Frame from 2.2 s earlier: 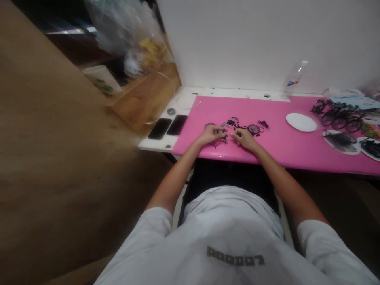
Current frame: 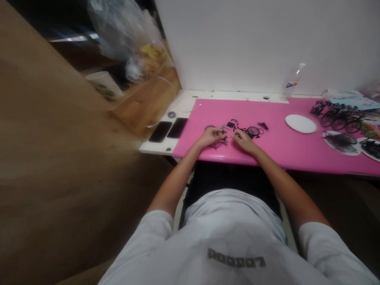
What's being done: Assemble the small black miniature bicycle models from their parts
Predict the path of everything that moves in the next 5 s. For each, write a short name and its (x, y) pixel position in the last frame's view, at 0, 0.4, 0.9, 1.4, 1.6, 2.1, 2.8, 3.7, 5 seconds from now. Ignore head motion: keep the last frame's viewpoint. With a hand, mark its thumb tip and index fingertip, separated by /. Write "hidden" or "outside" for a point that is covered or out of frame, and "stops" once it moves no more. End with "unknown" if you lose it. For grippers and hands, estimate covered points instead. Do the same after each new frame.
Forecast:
black miniature bicycle frame: (220, 139) (220, 139) (220, 139) (216, 129) (215, 122) (209, 121) (222, 128) (230, 138) hidden
left hand: (228, 138)/(227, 133) (228, 138)/(227, 133) (228, 137)/(227, 133) (221, 122)/(221, 117) (216, 110)/(216, 109) (200, 96)/(209, 99) (216, 109)/(217, 112) (230, 119)/(227, 116) unknown

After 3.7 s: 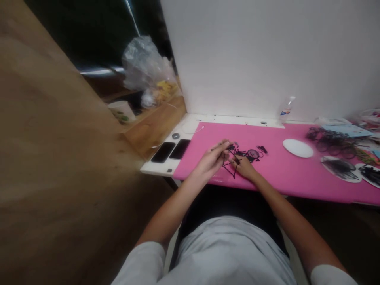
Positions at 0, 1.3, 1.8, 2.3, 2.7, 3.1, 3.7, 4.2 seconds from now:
black miniature bicycle frame: (231, 162) hidden (224, 163) (223, 162) (224, 162) (222, 163) (220, 158) (220, 156)

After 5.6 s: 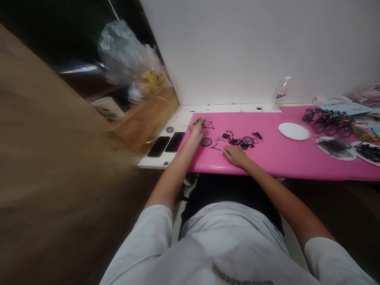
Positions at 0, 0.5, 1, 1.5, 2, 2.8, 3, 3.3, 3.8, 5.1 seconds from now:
right hand: (223, 151)/(225, 154) (222, 151)/(224, 154) (222, 151)/(225, 155) (222, 151)/(225, 154) (224, 152)/(225, 156) (238, 129)/(240, 132) stops

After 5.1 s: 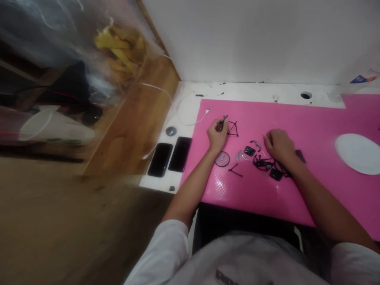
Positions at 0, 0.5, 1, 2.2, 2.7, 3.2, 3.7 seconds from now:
black miniature bicycle frame: (230, 127) (231, 127) (234, 120) (233, 116) (236, 124) (237, 128) (238, 127)
left hand: (229, 119)/(227, 125) (227, 119)/(225, 125) (234, 121)/(230, 118) (233, 120)/(233, 116) (233, 131)/(240, 122) (241, 133)/(241, 123) (238, 131)/(238, 127)
right hand: (265, 137)/(268, 140) (264, 136)/(267, 139) (265, 137)/(267, 139) (263, 137)/(263, 136) (255, 143)/(257, 141) (257, 140)/(257, 138) (257, 139)/(257, 137)

